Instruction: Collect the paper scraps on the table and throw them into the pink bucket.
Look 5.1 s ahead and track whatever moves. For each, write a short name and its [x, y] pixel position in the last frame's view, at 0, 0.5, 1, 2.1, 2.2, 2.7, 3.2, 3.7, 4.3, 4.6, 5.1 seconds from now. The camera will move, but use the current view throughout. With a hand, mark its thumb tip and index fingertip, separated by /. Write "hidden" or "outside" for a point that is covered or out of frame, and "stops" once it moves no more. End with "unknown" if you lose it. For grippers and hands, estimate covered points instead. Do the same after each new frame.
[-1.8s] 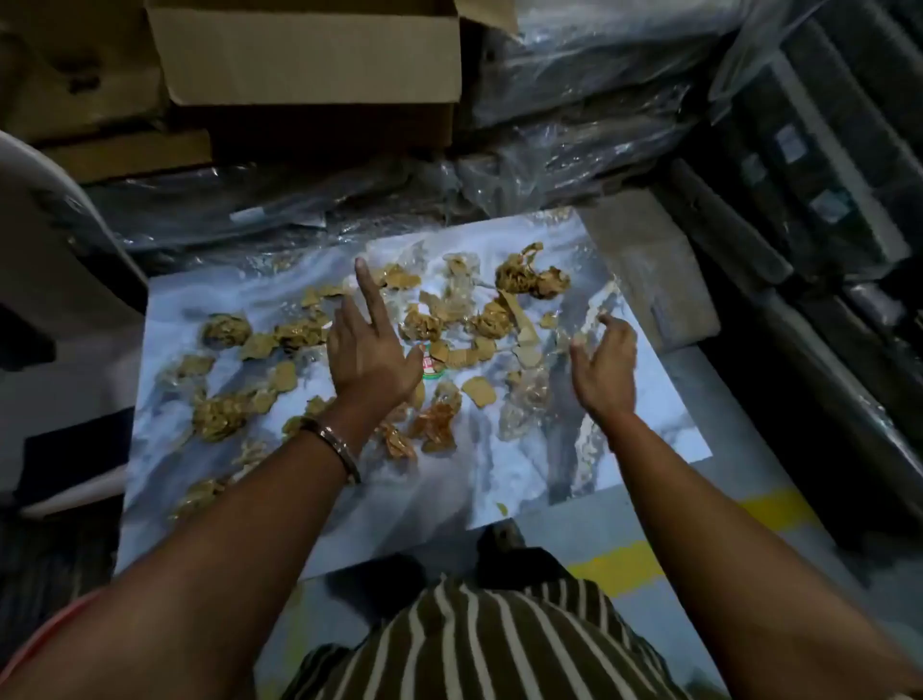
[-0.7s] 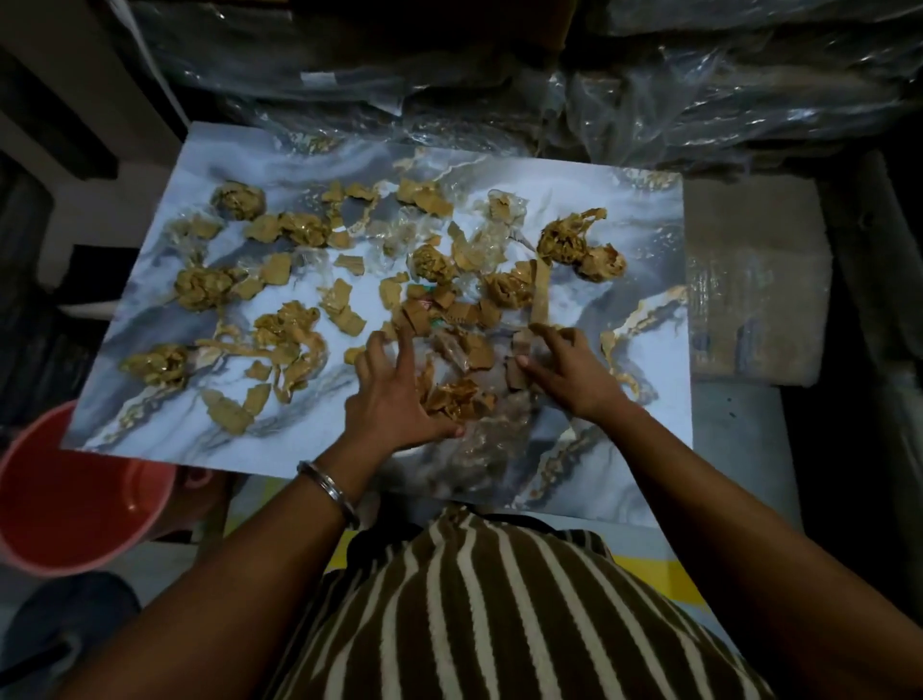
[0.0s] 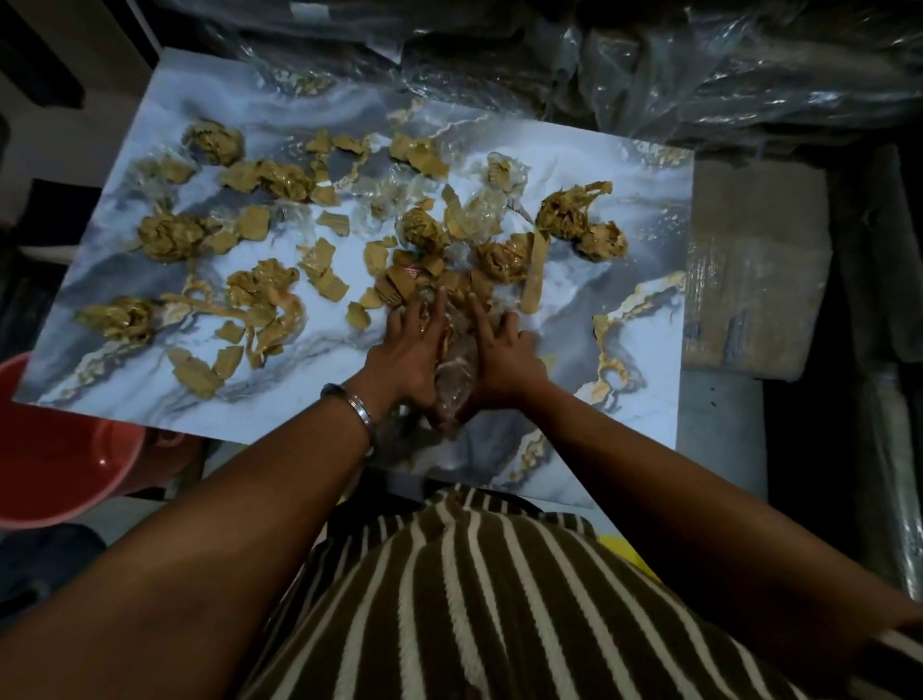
clear plastic and brown scrap bunch: [456, 368] [472, 347] [479, 355] [47, 400] [17, 418] [43, 416] [115, 430] stops
left hand: [453, 416]/[440, 286] [468, 386]/[451, 318] [479, 375]/[462, 315] outside outside outside [34, 448]/outside outside [118, 385]/[59, 249] [189, 396]/[155, 265] [182, 350]/[184, 285]
right hand: [447, 422]/[475, 295] [456, 389]/[475, 333] [473, 381]/[478, 342] outside outside unknown

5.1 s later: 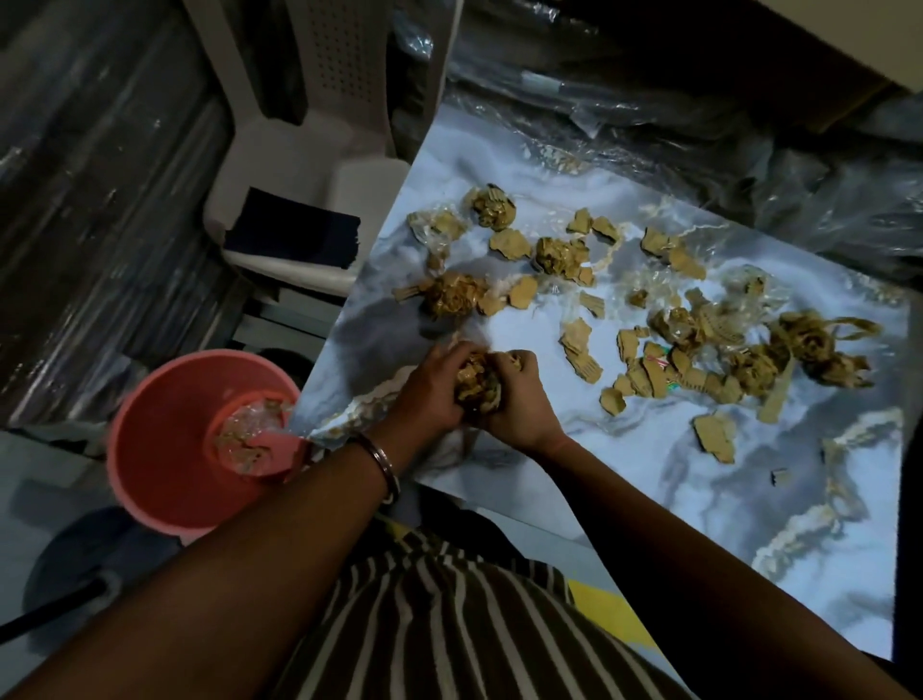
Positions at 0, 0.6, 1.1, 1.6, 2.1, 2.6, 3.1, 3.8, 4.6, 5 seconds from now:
tangled brown strips and scraps bunch: [477, 382] [323, 387] [163, 428] [168, 443] [185, 442] [209, 441] [245, 439] stops
brown wad with plastic and cardboard bits: [456, 284] [456, 284] [456, 284] [456, 284] [456, 284] [456, 284] [456, 284] [460, 286] [466, 328] [469, 323]
left hand: [467, 412]/[475, 348] [339, 417]/[328, 352] [202, 451]/[161, 397] [208, 473]/[139, 424] [180, 440]/[130, 414] [244, 368]/[193, 311] [424, 352]/[395, 289] [448, 317]/[442, 190] [418, 369]/[444, 244] [445, 364]/[483, 240]
right hand: [459, 422]/[481, 362] [337, 425]/[348, 374] [203, 448]/[186, 400] [205, 462]/[169, 405] [202, 446]/[180, 397] [261, 370]/[259, 310] [476, 401]/[462, 369] [496, 289]/[516, 259] [510, 360]/[565, 289] [465, 383]/[520, 272]

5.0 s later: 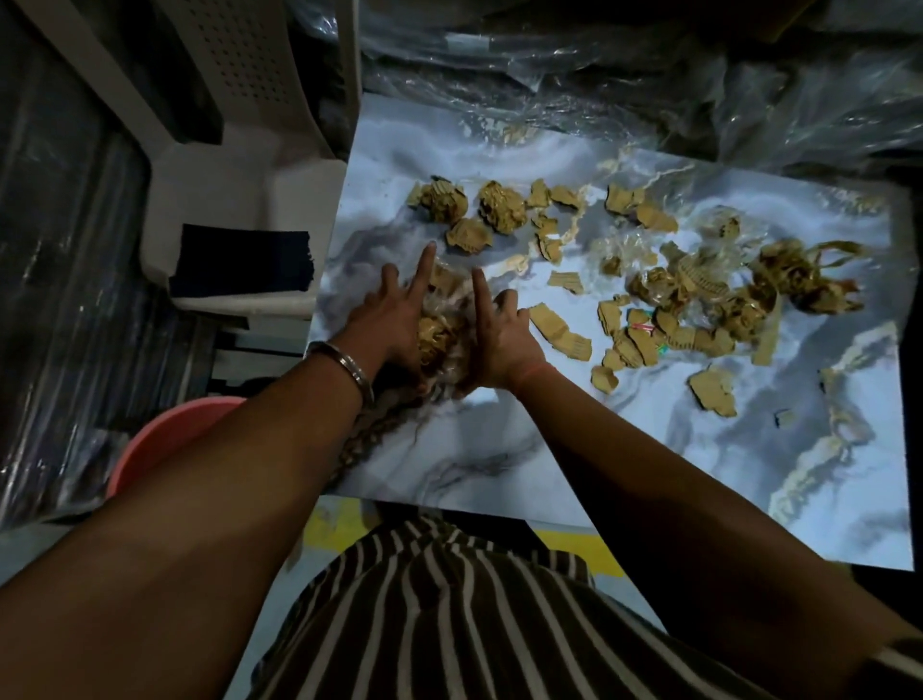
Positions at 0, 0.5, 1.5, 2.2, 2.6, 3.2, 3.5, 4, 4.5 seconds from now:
brown wad with plastic and cardboard bits: [440, 332] [450, 330] [359, 401] [145, 516] [200, 505] [175, 522] [175, 522] hidden hidden
left hand: [423, 382]/[434, 245] [455, 381]/[452, 296] [373, 416]/[357, 379] [180, 524]/[132, 491] [219, 514]/[175, 506] [203, 530]/[173, 510] [176, 520]/[99, 514] [171, 450]/[94, 415] [387, 322]/[334, 259]
right hand: [448, 397]/[481, 268] [440, 370]/[453, 284] [362, 409]/[357, 387] [161, 508]/[152, 465] [212, 469]/[203, 450] [180, 523]/[173, 467] [169, 526]/[128, 481] [204, 437]/[193, 369] [469, 339]/[500, 272]

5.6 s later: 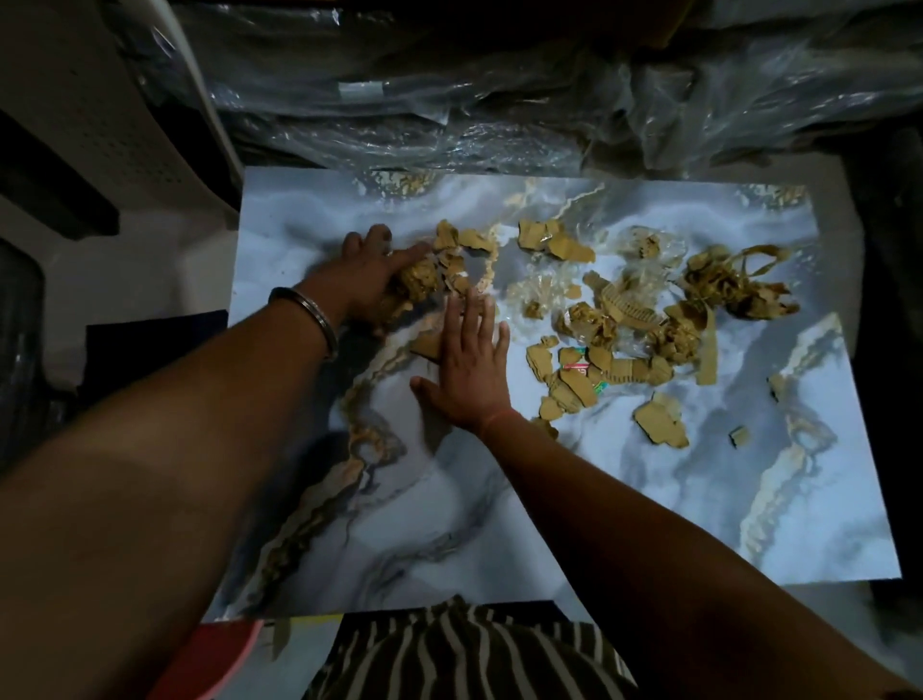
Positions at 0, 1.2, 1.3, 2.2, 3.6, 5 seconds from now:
bunch of crumpled brown paper balls: [415, 281] [421, 373] [421, 369] [411, 414] [73, 678] outside
left hand: [390, 328]/[428, 242] [397, 420]/[418, 323] [402, 411]/[420, 328] [426, 465]/[400, 391] outside/[35, 665] [91, 634]/outside
right hand: [410, 376]/[459, 298] [445, 437]/[444, 342] [430, 439]/[438, 339] [408, 450]/[423, 408] [102, 682]/[69, 605] [131, 623]/[108, 543]

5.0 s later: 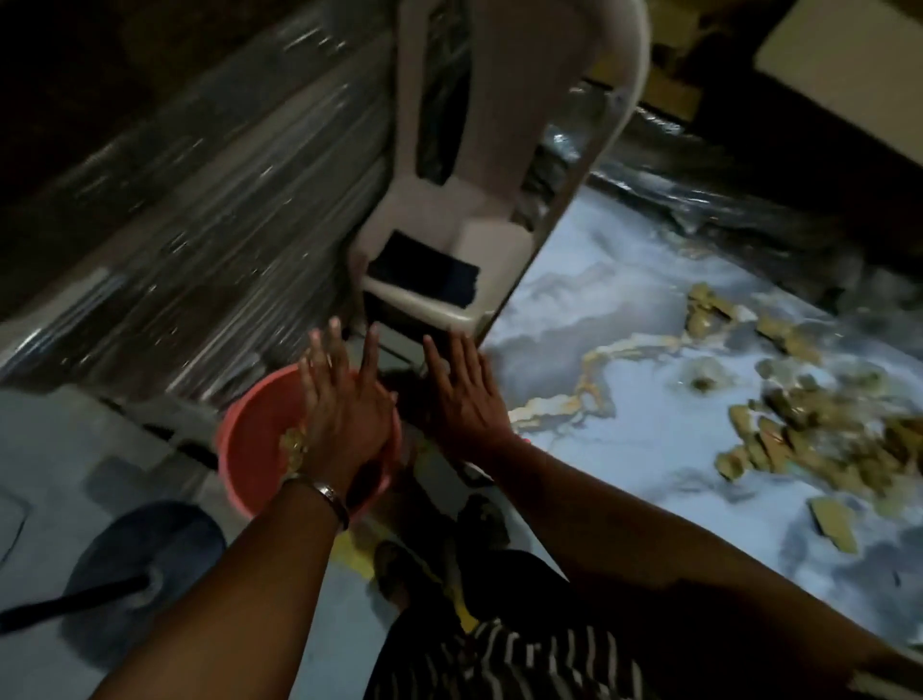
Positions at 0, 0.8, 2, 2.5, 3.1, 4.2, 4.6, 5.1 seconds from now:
torn cardboard pieces and plastic bunch: [756, 440] [756, 440] [713, 406] [707, 409] [697, 416] [694, 429] [689, 423] [664, 416]
left hand: [391, 392]/[364, 333] [672, 342]/[668, 266] [735, 373]/[707, 358] [694, 397]/[733, 326] [696, 430]/[734, 381] [706, 418]/[697, 415] [694, 411]/[690, 414] [666, 427]/[671, 411]
right hand: [421, 400]/[435, 343] [708, 411]/[767, 379] [739, 412]/[745, 405] [713, 487]/[788, 447] [680, 443]/[740, 394] [701, 436]/[700, 420] [697, 434]/[695, 416] [671, 432]/[675, 414]

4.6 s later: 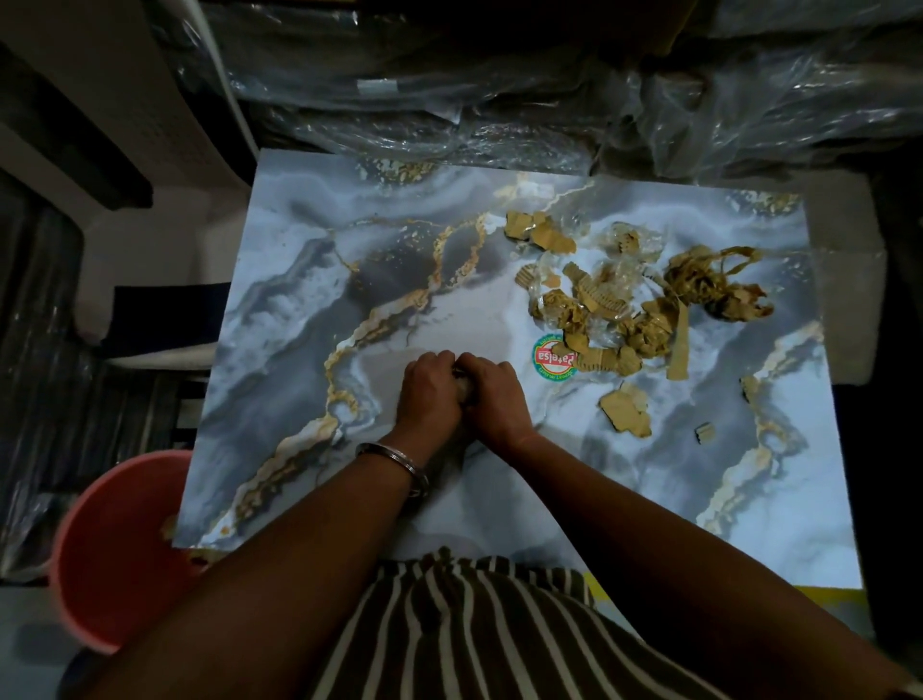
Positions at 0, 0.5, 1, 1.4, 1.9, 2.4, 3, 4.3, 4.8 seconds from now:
torn cardboard pieces and plastic bunch: [461, 382] [422, 396] [219, 481] [73, 567] [114, 563] [113, 570] hidden hidden hidden
mixed paper, strip and plastic bunch: [609, 316] [609, 316] [609, 316] [609, 316] [609, 316] [609, 316] [609, 316] [598, 331] [591, 396]
left hand: [454, 374]/[453, 377] [424, 409]/[413, 397] [238, 492]/[225, 477] [89, 565]/[83, 556] [125, 580]/[76, 587] [111, 578]/[50, 576] [117, 498]/[40, 459] [569, 365]/[614, 261] [562, 420]/[595, 334]
right hand: [462, 398]/[455, 380] [428, 414]/[424, 394] [217, 508]/[222, 474] [58, 593]/[71, 552] [130, 558]/[115, 517] [127, 579]/[82, 535] [154, 495]/[133, 432] [617, 405]/[653, 306] [616, 447]/[647, 366]

